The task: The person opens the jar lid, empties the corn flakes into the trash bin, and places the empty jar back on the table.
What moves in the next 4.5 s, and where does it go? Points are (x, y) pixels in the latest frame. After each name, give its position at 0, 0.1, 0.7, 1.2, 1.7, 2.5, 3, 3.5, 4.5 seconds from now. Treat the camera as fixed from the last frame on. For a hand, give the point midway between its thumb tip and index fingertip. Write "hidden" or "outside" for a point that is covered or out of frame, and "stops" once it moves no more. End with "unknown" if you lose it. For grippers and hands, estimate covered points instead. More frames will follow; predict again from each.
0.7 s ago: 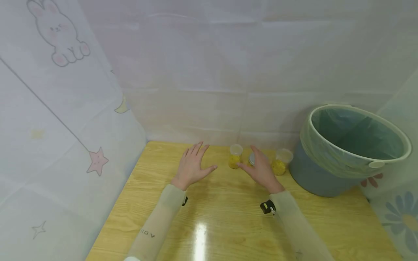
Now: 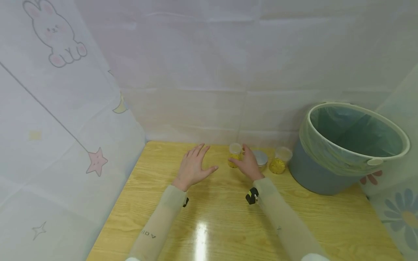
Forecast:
clear plastic jar: (234, 157) (234, 157) (234, 157) (233, 153) (232, 155) (227, 175) (228, 179) (230, 174) (230, 178)
translucent round jar lid: (235, 148) (235, 148) (235, 148) (232, 145) (229, 144) (227, 162) (229, 164) stops
right hand: (241, 151) (240, 152) (240, 155) (236, 151) (235, 153) (228, 173) (228, 179) (231, 172) (230, 175)

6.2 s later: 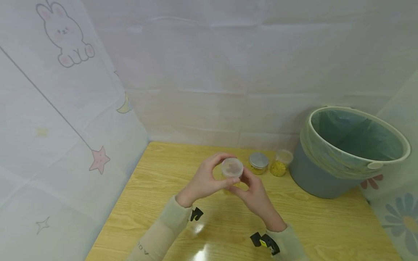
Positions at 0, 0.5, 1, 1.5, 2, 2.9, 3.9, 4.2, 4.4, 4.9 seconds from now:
right hand: (233, 177) (235, 177) (230, 181) (234, 179) (236, 178) (232, 182) (234, 181) (230, 183) (228, 186) (228, 187)

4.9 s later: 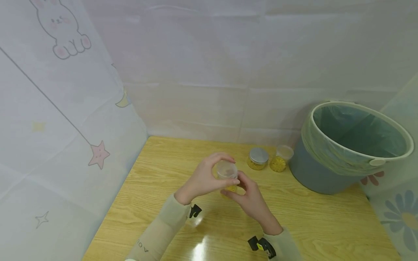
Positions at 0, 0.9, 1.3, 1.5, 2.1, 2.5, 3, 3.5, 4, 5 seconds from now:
clear plastic jar: (229, 183) (231, 183) (234, 183) (235, 182) (245, 177) (262, 169) (287, 163) (322, 159) (366, 153) (393, 153)
translucent round jar lid: (227, 169) (224, 160) (223, 161) (223, 162) (219, 161) (216, 161) (211, 159) stops
left hand: (242, 173) (234, 161) (231, 163) (230, 165) (228, 163) (225, 163) (221, 160) stops
right hand: (229, 183) (232, 183) (234, 183) (235, 183) (245, 178) (262, 172) (288, 165) (325, 157) (366, 153) (403, 148)

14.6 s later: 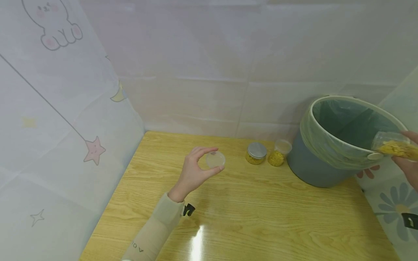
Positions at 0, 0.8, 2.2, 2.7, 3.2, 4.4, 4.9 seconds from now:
clear plastic jar: (397, 146) (396, 146) (394, 146) (389, 143) (385, 142) hidden (375, 138)

